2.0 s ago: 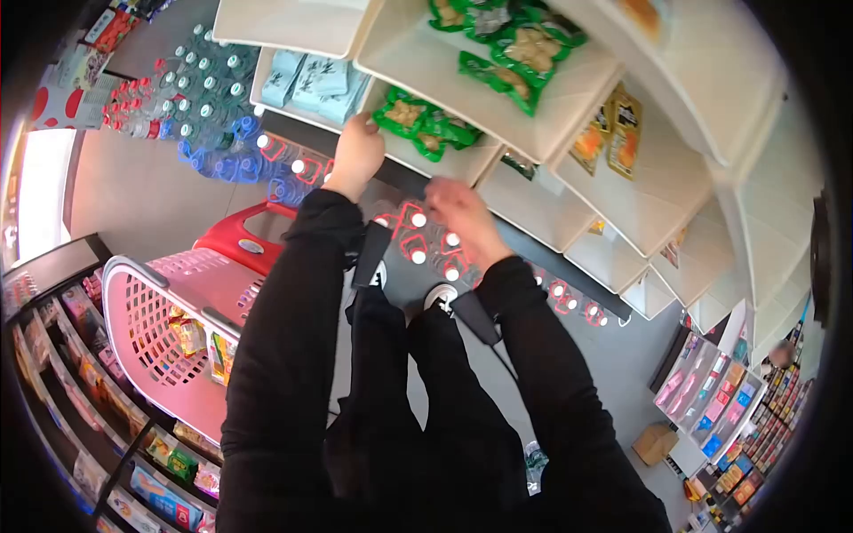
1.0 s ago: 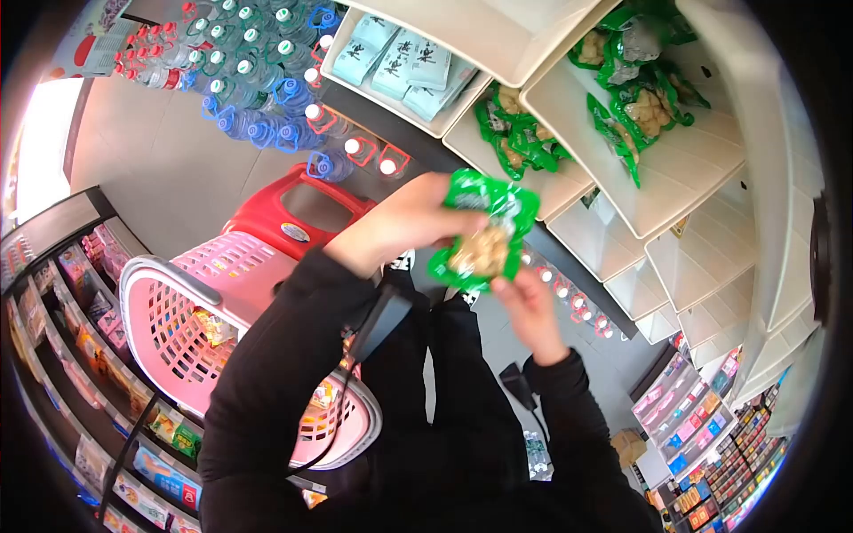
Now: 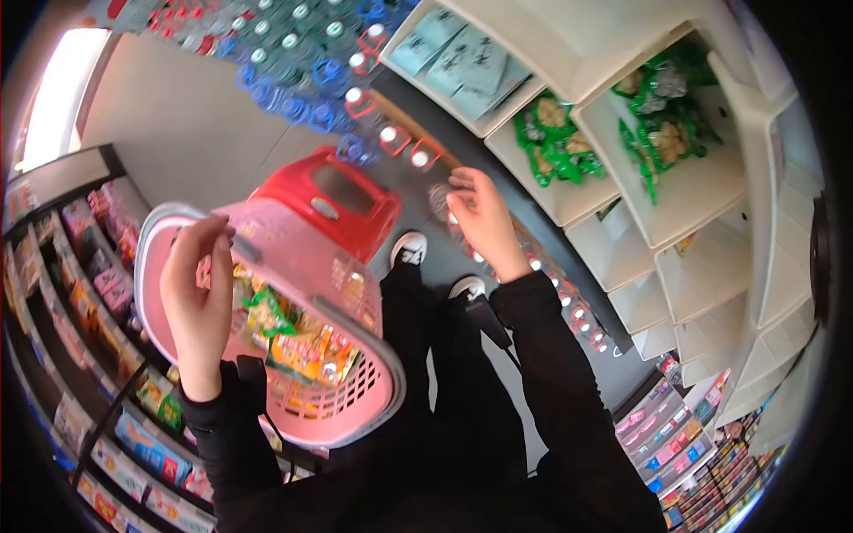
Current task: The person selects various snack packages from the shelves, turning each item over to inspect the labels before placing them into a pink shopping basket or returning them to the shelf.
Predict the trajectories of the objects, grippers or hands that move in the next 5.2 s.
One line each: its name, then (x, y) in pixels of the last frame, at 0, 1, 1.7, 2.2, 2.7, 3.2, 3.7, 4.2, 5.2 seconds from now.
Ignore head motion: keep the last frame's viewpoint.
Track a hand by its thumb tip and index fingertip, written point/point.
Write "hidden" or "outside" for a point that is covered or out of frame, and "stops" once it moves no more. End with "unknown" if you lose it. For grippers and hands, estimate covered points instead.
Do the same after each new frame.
pale blue snack packet: (481, 64) (470, 115) (326, 381) (344, 376) (344, 376) (344, 376) (344, 376) (344, 376) (308, 484)
left hand: (224, 242)/(224, 219) (461, 131)/(455, 130) (312, 394)/(303, 388) (337, 465)/(334, 451) outside outside (267, 502)/(265, 490) (298, 468)/(298, 454) (290, 522)/(282, 517)
right hand: (450, 198)/(457, 173) (467, 147)/(465, 132) (430, 493)/(423, 474) outside/(574, 527) (580, 531)/(583, 516) outside outside (369, 524)/(359, 509) outside/(330, 517)

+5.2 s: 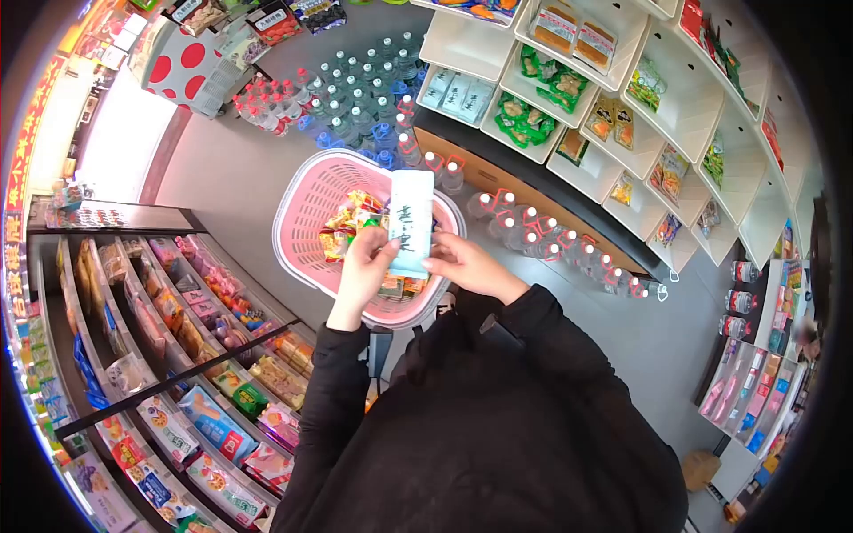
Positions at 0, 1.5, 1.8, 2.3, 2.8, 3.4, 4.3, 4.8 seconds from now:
bright green snack pouch with clear window: (368, 239) (368, 239) (368, 239) (368, 239) (368, 239) (362, 239) (521, 160) (525, 138)
pale blue snack packet: (411, 223) (462, 99) (455, 92) stops
left hand: (395, 243)/(389, 244) (452, 102)/(451, 101) (453, 103)/(446, 103) (434, 100)/(436, 96) (349, 236)/(349, 233) (377, 266)/(372, 255) (505, 159)/(507, 160) (510, 136)/(503, 131)
right hand: (426, 265)/(424, 241) (466, 105)/(471, 106) (462, 102)/(460, 99) (459, 122)/(459, 113) (416, 176)/(407, 162) (371, 236)/(375, 233) (535, 163)/(533, 161) (537, 152)/(534, 147)

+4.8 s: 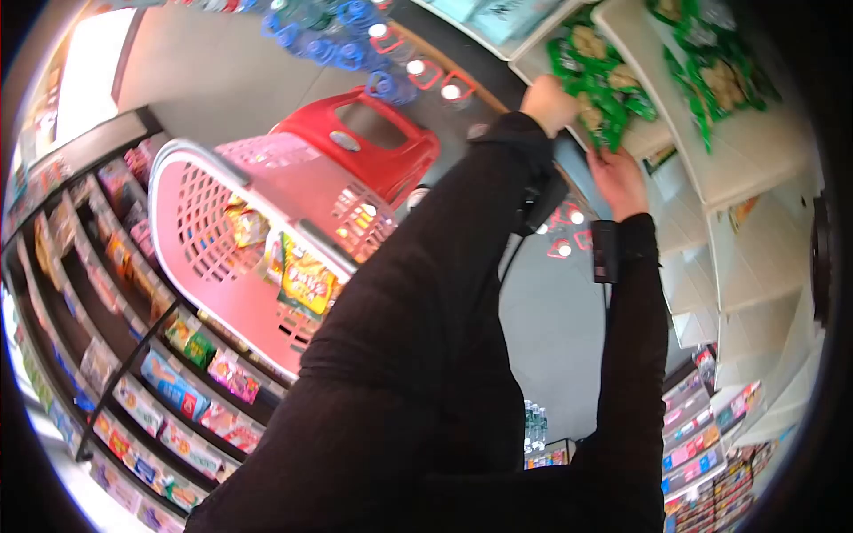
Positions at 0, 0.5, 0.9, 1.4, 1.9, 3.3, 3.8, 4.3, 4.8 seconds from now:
orange snack pouch: hidden hidden (296, 275) (309, 271) (254, 294) (661, 484) (750, 452) (767, 405) (761, 426)
left hand: (569, 106)/(558, 81) (471, 242)/(498, 219) (268, 299)/(261, 280) (292, 274)/(281, 258) (249, 309)/(233, 275) (644, 499)/(661, 485) (738, 467)/(757, 443) (742, 447)/(757, 427) (692, 487)/(704, 470)
right hand: (606, 147)/(603, 132) (555, 198)/(560, 167) (240, 344)/(236, 325) (303, 240)/(306, 224) (262, 334)/(269, 324) (650, 498)/(652, 490) (740, 467)/(745, 457) (760, 403)/(763, 397) (699, 482)/(709, 477)

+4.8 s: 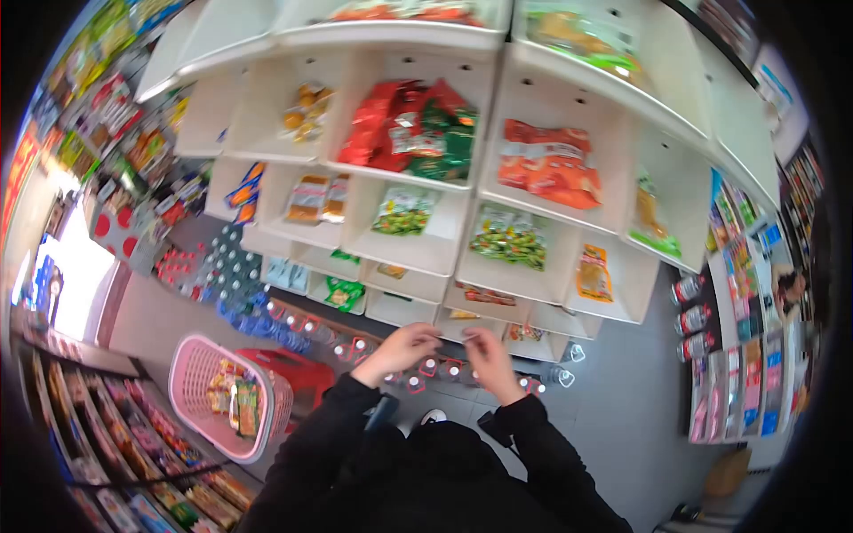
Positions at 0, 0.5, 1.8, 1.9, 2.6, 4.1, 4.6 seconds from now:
dark green flat snack packet: (245, 406) hidden (245, 406) (236, 403) (265, 368) (332, 362) (391, 334)
left hand: (435, 346)/(440, 335) (226, 386)/(229, 381) (240, 414)/(236, 407) (236, 406)/(231, 395) (251, 381)/(254, 368) (315, 362)/(323, 356) (375, 344)/(378, 338)
right hand: (470, 346)/(467, 335) (252, 402)/(249, 398) (236, 383)/(239, 384) (231, 387)/(232, 386) (280, 396)/(281, 379) (342, 379)/(340, 373) (397, 348)/(399, 348)

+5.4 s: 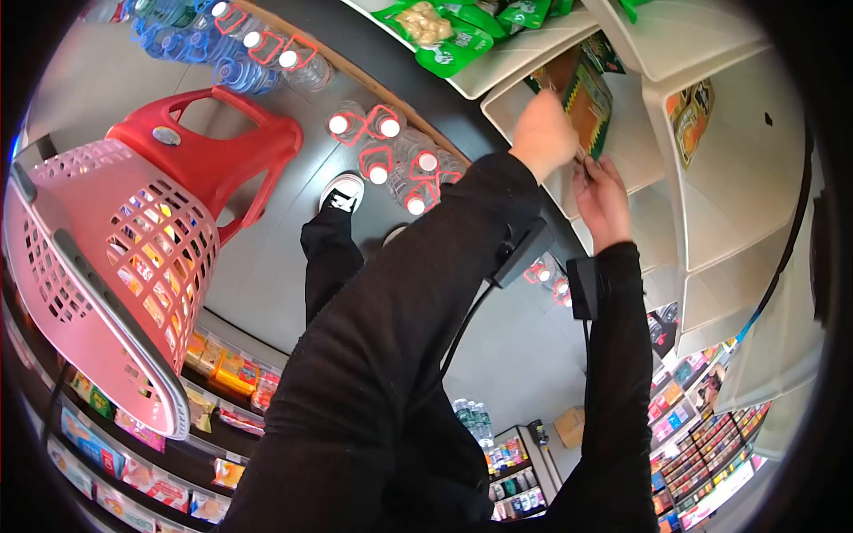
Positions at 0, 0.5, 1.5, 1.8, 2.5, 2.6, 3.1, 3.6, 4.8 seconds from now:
dark green flat snack packet: (581, 104) (576, 77) (552, 108) stops
orange snack pouch: hidden hidden (132, 313) (156, 281) hidden hidden (698, 503) (730, 437) (746, 376)
left hand: (561, 126)/(552, 104) (560, 110)/(537, 70) (110, 339)/(105, 318) (138, 304)/(137, 293) unknown
right hand: (590, 160)/(593, 152) (575, 136)/(572, 124) (110, 438)/(99, 420) (142, 337)/(153, 330) unknown

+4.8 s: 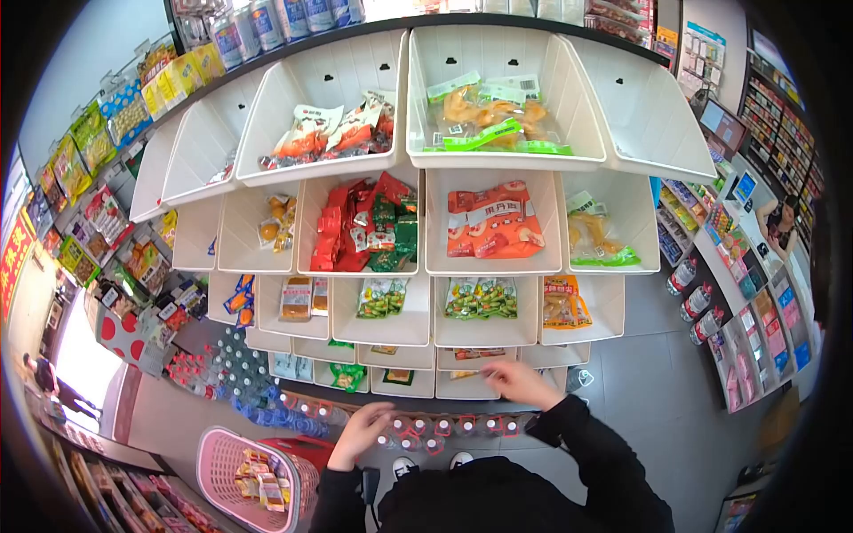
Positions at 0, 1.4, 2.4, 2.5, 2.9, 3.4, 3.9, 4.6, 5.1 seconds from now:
clear and white packet of brown snack: hidden (272, 489) (243, 483) (246, 477) (309, 429) (336, 425) (342, 440) (337, 438) (303, 426)
left hand: (388, 417)/(392, 407) (252, 496)/(254, 494) (221, 480)/(224, 476) (225, 475)/(229, 471) (257, 441)/(264, 440) (306, 441)/(308, 427) (294, 432)/(316, 431) (297, 442)/(299, 433) (264, 437)/(265, 427)
right hand: (491, 382)/(485, 373) (261, 482)/(261, 479) (226, 458)/(229, 458) (229, 451)/(232, 452) (302, 433)/(306, 429) (355, 457)/(340, 447) (348, 440)/(341, 431) (321, 440)/(324, 433) (284, 430)/(284, 427)

